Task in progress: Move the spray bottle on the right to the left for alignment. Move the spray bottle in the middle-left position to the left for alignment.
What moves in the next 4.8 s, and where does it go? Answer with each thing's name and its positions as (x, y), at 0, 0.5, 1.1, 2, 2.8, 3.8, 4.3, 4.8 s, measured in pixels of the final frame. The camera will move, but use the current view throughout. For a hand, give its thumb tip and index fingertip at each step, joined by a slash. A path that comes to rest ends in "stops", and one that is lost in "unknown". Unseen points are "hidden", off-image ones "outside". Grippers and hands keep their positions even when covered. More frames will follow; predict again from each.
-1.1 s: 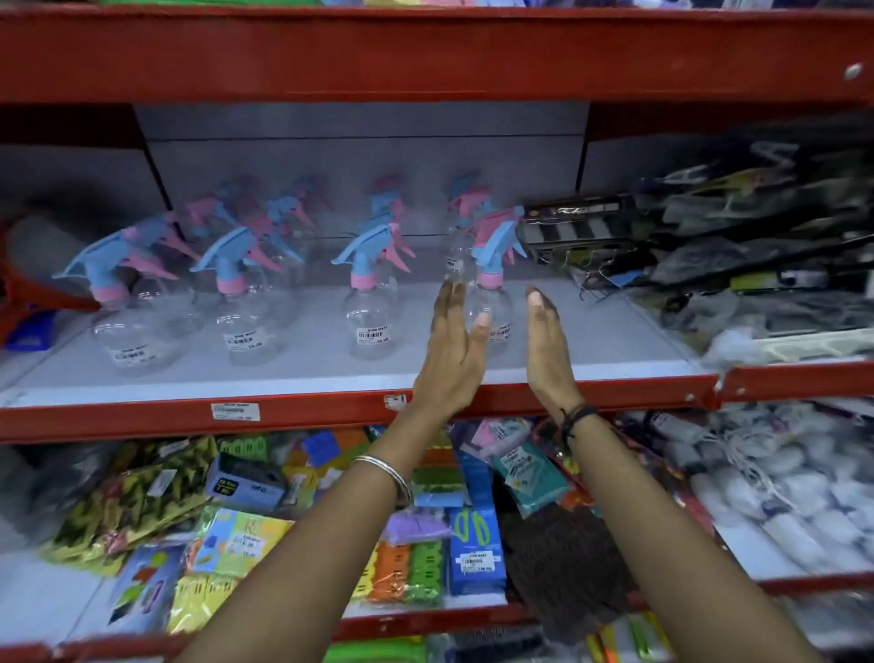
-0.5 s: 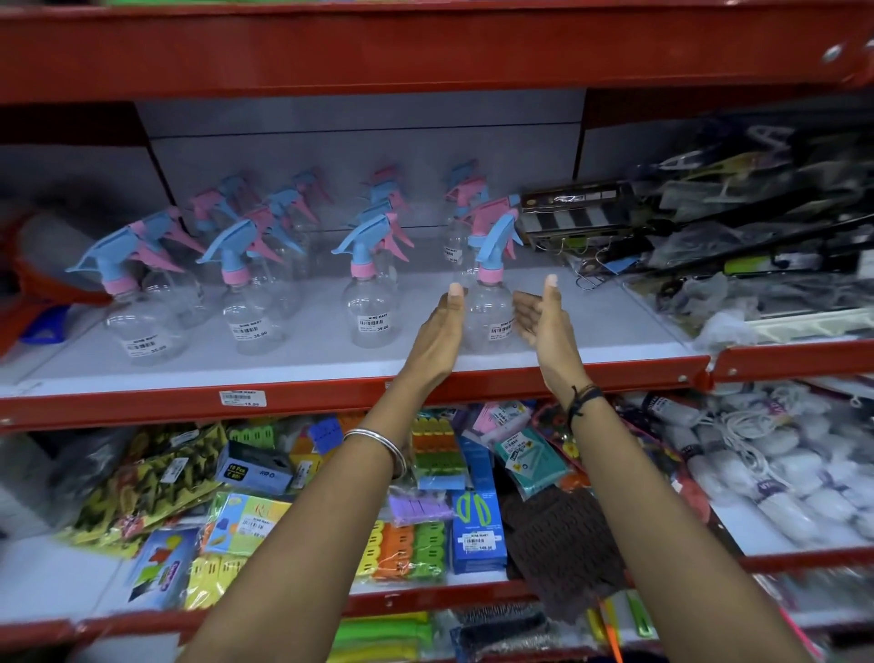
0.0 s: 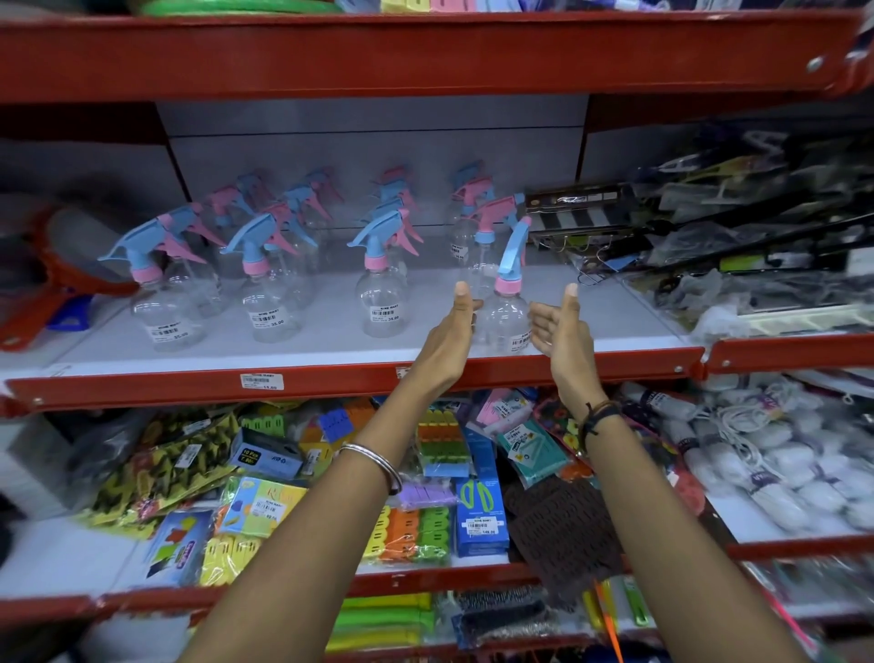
clear spray bottle with blue and pink trigger: (381, 278) (381, 278) (375, 281) (377, 303) stops
clear spray bottle with blue and pink trigger: (262, 282) (262, 282) (262, 282) (262, 282) (249, 283) (241, 308) stops
clear spray bottle with blue and pink trigger: (157, 287) (157, 287) (157, 287) (157, 287) (157, 287) (157, 287) (155, 287) (130, 308)
left hand: (461, 283)/(487, 298) (327, 276)/(333, 274) (324, 260)/(359, 277) (248, 286)/(294, 298) (162, 264)/(232, 277) (86, 289)/(182, 306) (44, 275)/(125, 288) outside/(103, 298)
right hand: (572, 290)/(529, 304) (479, 305)/(441, 314) (411, 251)/(393, 282) (407, 294)/(396, 295) (255, 256)/(269, 281) (241, 286)/(258, 315) (110, 267)/(159, 282) (103, 276)/(146, 317)

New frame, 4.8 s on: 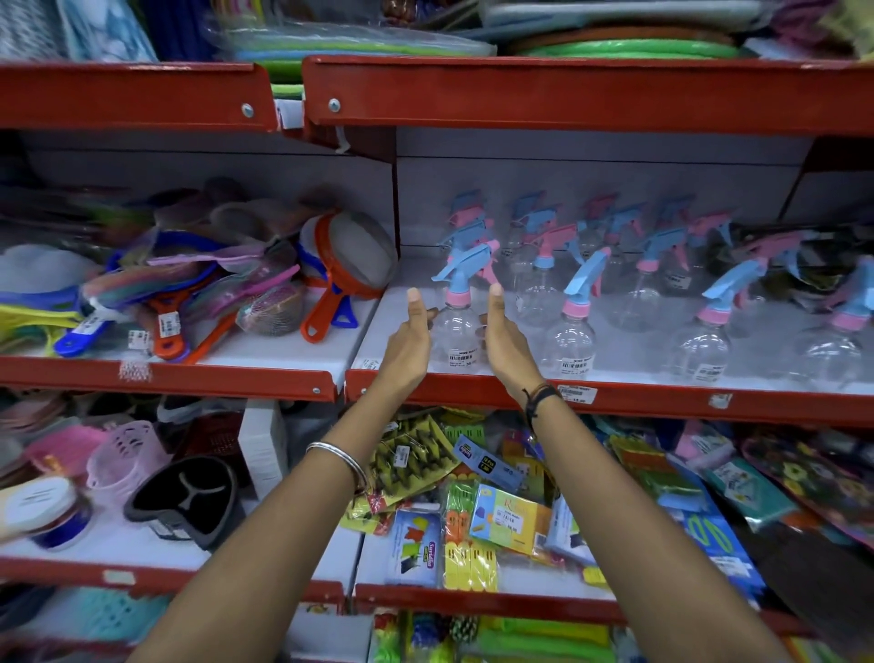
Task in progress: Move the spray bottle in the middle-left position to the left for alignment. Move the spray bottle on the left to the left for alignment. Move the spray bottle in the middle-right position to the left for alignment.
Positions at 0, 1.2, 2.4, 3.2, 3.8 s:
left hand: (421, 282)/(441, 302) (432, 302)/(453, 335) (566, 319)/(560, 321) (579, 339)/(547, 323) (735, 335)/(695, 338)
right hand: (497, 284)/(473, 323) (495, 304)/(468, 333) (644, 308)/(602, 346) (693, 328)/(637, 356) (800, 309)/(722, 321)

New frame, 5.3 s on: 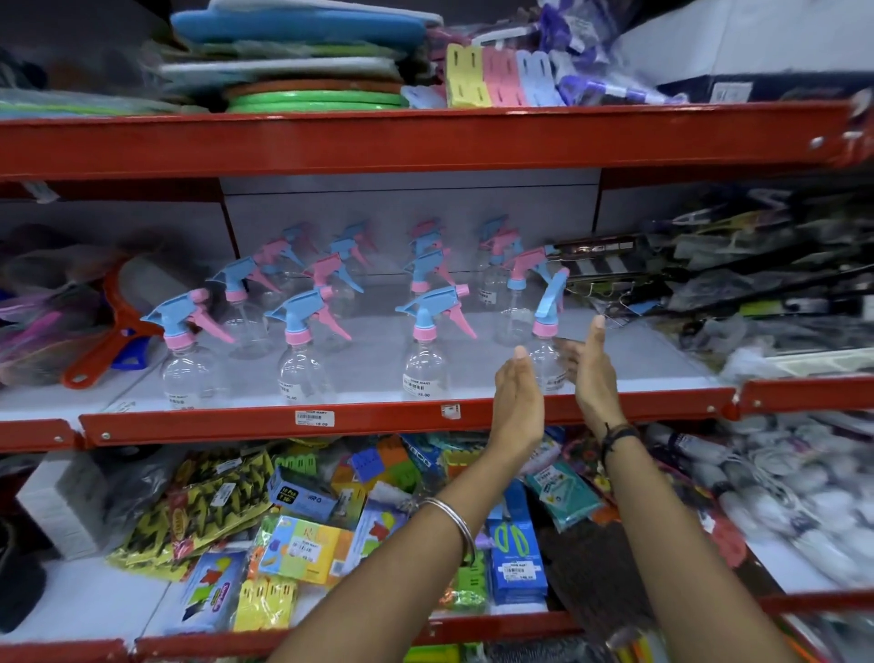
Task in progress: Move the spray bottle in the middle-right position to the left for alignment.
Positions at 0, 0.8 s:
right hand: (600, 315)/(547, 341) (605, 334)/(564, 361)

